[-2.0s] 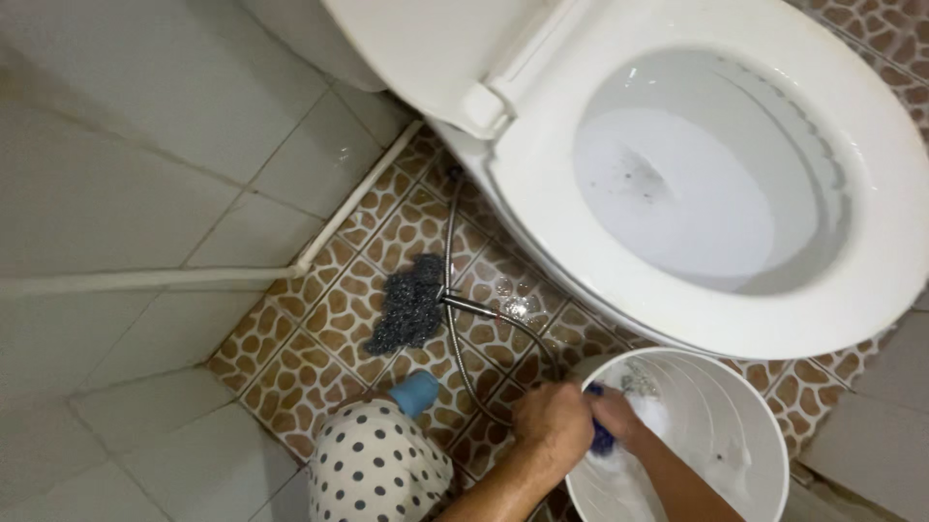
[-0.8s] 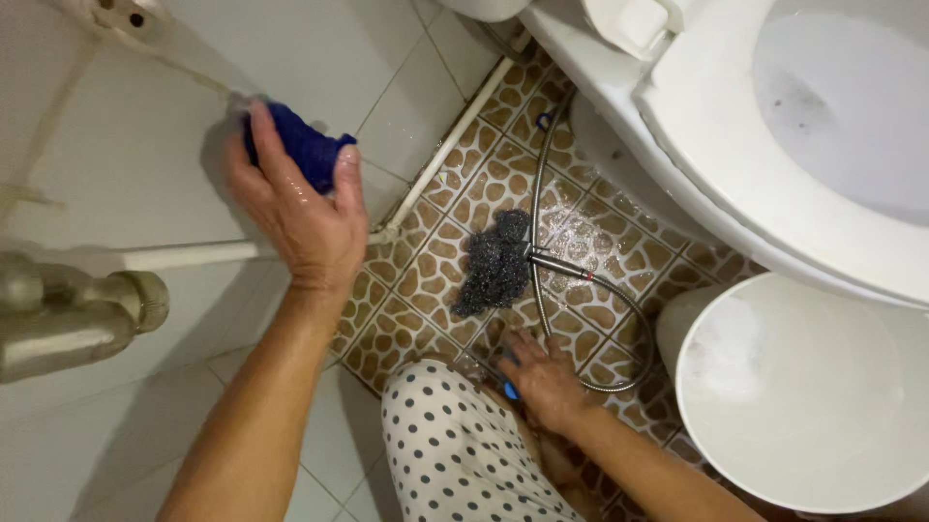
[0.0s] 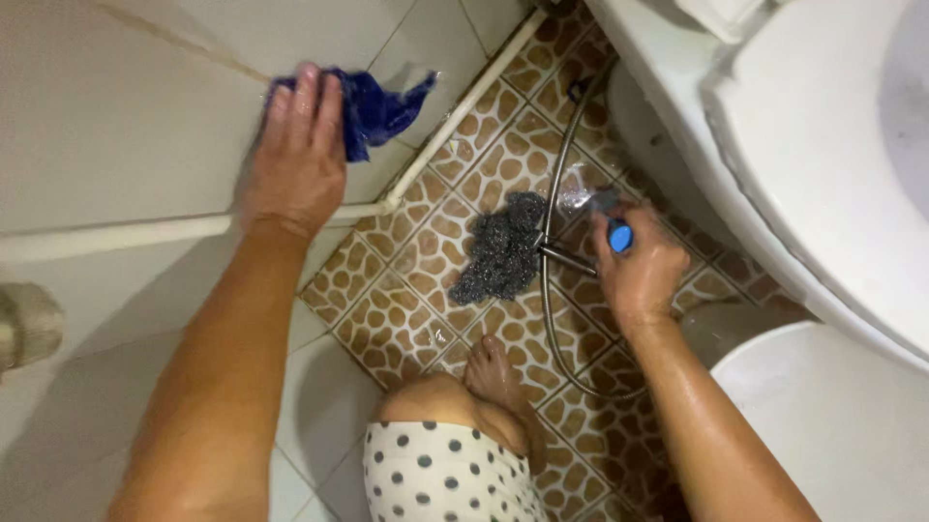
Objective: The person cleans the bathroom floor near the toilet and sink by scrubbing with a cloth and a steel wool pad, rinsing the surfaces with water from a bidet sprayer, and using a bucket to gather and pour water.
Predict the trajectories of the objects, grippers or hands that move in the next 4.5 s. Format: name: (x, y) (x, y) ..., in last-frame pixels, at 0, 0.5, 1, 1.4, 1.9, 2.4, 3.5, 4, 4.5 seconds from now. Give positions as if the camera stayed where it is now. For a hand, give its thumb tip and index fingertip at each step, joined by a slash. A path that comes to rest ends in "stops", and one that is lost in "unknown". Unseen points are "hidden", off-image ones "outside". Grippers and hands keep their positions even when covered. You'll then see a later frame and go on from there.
dark blue cloth: (360, 109) (402, 123) (501, 28) (402, 155) (462, 62) (419, 87) (378, 179) (388, 186) (287, 294)
light blue plastic bottle: (614, 225) (608, 174) stops
left hand: (333, 148)/(327, 106) (405, 174)/(409, 153) (467, 97)/(484, 76) (403, 196)/(406, 171) (485, 97)/(488, 68) (408, 124)/(405, 92) (403, 210)/(416, 178) (372, 213)/(363, 207) (273, 288)/(269, 291)
right hand: (598, 214)/(614, 208) (587, 188)/(659, 183) (493, 219)/(512, 176) (496, 223)/(512, 193) stops

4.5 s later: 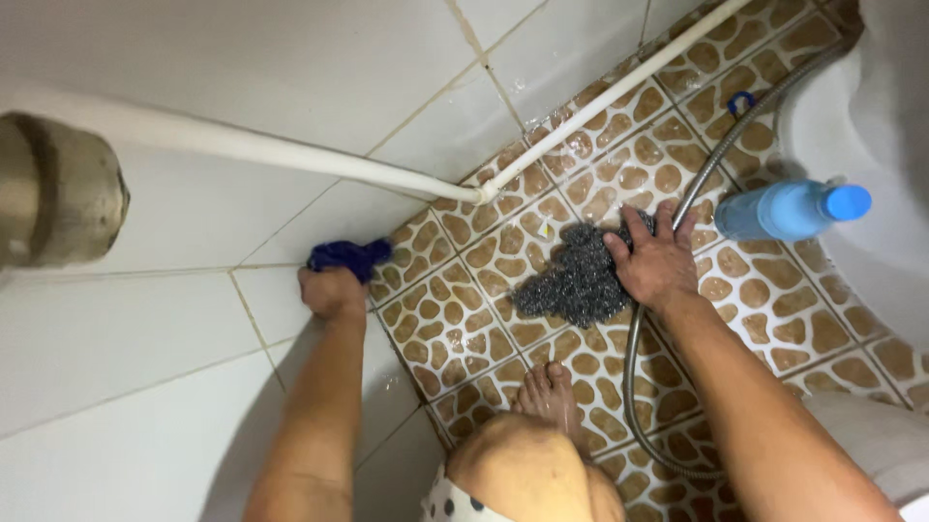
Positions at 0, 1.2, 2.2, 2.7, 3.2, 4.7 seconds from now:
dark blue cloth: (347, 258) (377, 249) (408, 224) (361, 178) (533, 169) (556, 206)
left hand: (335, 248)/(329, 250) (399, 241)/(399, 247) (450, 223)/(448, 198) (372, 178)/(309, 173) (522, 188)/(503, 143) (541, 228)/(550, 210)
right hand: (608, 232)/(627, 204) (610, 238)/(626, 209) (556, 281)/(586, 234) (560, 275)/(593, 225) (576, 260)/(604, 211) (578, 268)/(602, 223)

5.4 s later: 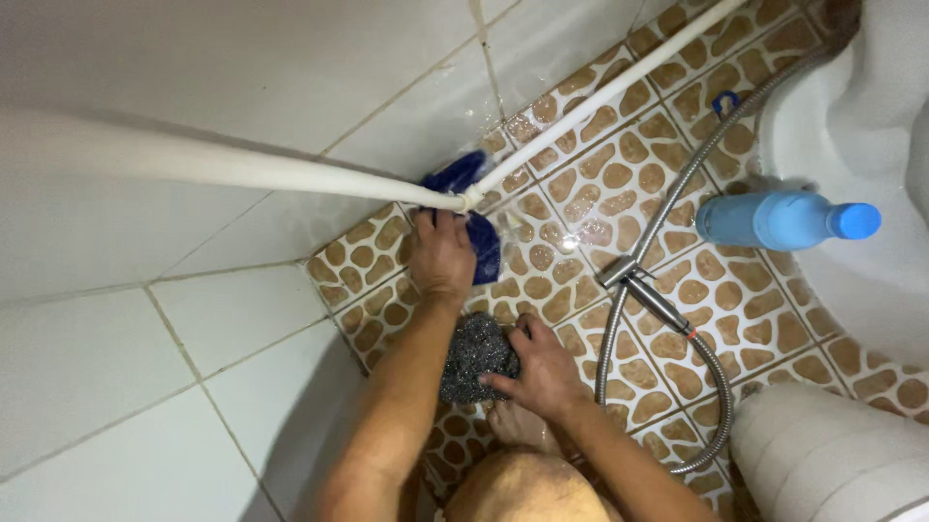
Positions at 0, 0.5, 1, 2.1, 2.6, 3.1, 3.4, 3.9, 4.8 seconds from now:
dark blue cloth: (467, 218) (422, 248) (398, 210) (343, 209) (313, 199) outside (401, 96) outside outside
dark steel wool pad: (476, 358) (473, 337) (528, 253) (541, 288) stops
left hand: (461, 221)/(444, 201) (394, 218)/(373, 208) (413, 236)/(392, 196) (338, 231)/(348, 210) (359, 235)/(364, 203) outside (457, 112)/(484, 71) (553, 26)/outside (614, 131)/(576, 86)
right hand: (486, 382)/(508, 329) (497, 337)/(522, 309) (542, 310)/(594, 251) (550, 321)/(577, 259) (561, 347)/(579, 282) (554, 332)/(568, 311) (574, 318)/(580, 297) outside outside

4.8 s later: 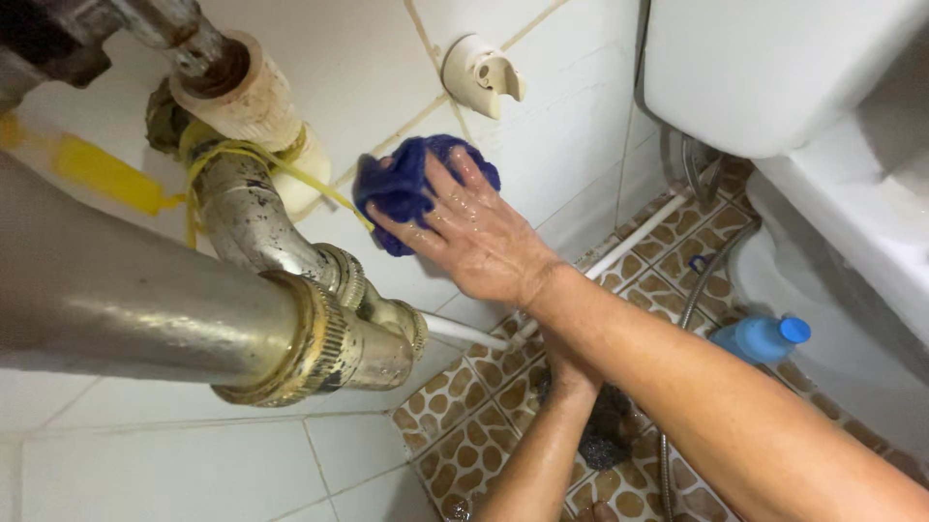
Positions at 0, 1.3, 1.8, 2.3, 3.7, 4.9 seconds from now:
dark blue cloth: (414, 186) (463, 259) (287, 371) (191, 390) (589, 354) (626, 339)
left hand: (603, 292)/(577, 270) (491, 295)/(484, 276) (313, 366)/(255, 372) (215, 382)/(125, 393) (584, 367)/(541, 321) (593, 320)/(585, 304)
right hand: (428, 246)/(386, 211) (501, 286)/(484, 272) (446, 402)/(427, 360) (555, 401)/(551, 369) (617, 375)/(622, 354) (665, 306)/(633, 319)

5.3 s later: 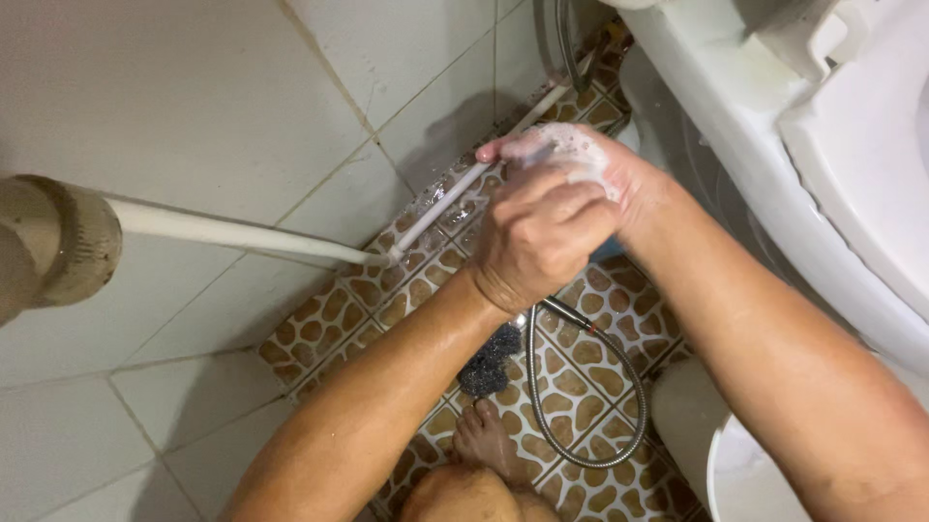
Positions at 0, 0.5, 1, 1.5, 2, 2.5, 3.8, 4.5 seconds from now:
dark blue cloth: (540, 157) (520, 227) (567, 365) (567, 365) (491, 363) (500, 335) (579, 290) (595, 286)
chrome bidet sprayer with hose: (566, 312) (552, 306) (539, 301) (432, 329) (309, 378) (404, 339) (603, 258) (576, 245)
left hand: (600, 205)/(602, 214) (612, 305)/(603, 298) (542, 335)/(535, 333) (412, 297)/(427, 302) (280, 372)/(308, 356) (380, 320)/(413, 309) (579, 262)/(594, 252) (554, 251)/(574, 271)
right hand: (520, 156)/(500, 168) (527, 243)/(522, 236) (555, 331)/(572, 311) (454, 381)/(445, 329) (495, 317)/(500, 323) (529, 291)/(518, 299) (593, 237)/(601, 219) (601, 225)/(653, 216)

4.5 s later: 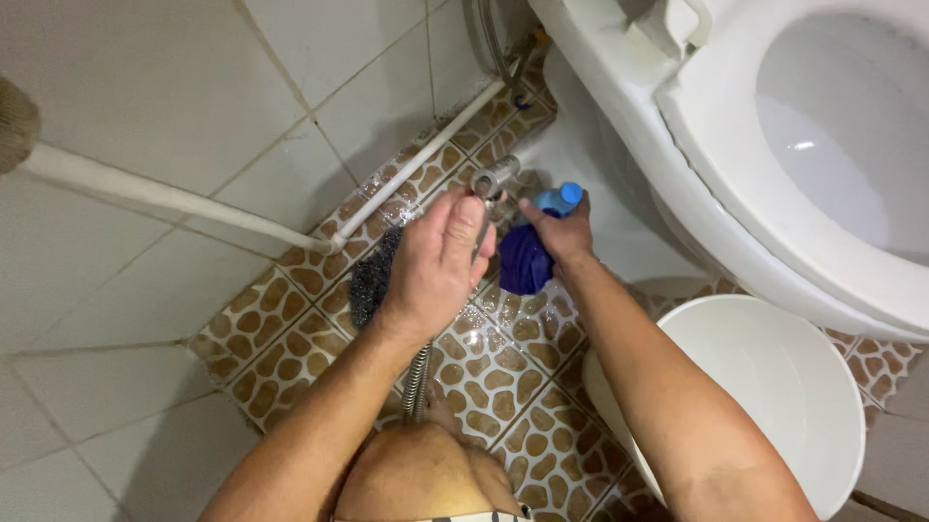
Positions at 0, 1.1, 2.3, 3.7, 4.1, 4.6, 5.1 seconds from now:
dark blue cloth: (524, 261) hidden (508, 357) (549, 330) stops
chrome bidet sprayer with hose: (488, 187) (544, 243) (483, 195) (560, 266) (554, 266) (478, 217) (492, 222)
left hand: (472, 200)/(493, 224) (511, 256)/(545, 271) (463, 219)/(492, 218) (537, 274)/(547, 291) (534, 272)/(546, 274) (461, 239)/(487, 229) (479, 241)/(499, 251)
right hand: (527, 202)/(573, 196) (481, 228)/(501, 208) (486, 240)/(487, 229) (541, 228)/(538, 237) (616, 221)/(611, 227) (603, 190)/(589, 189) (610, 175)/(586, 173)

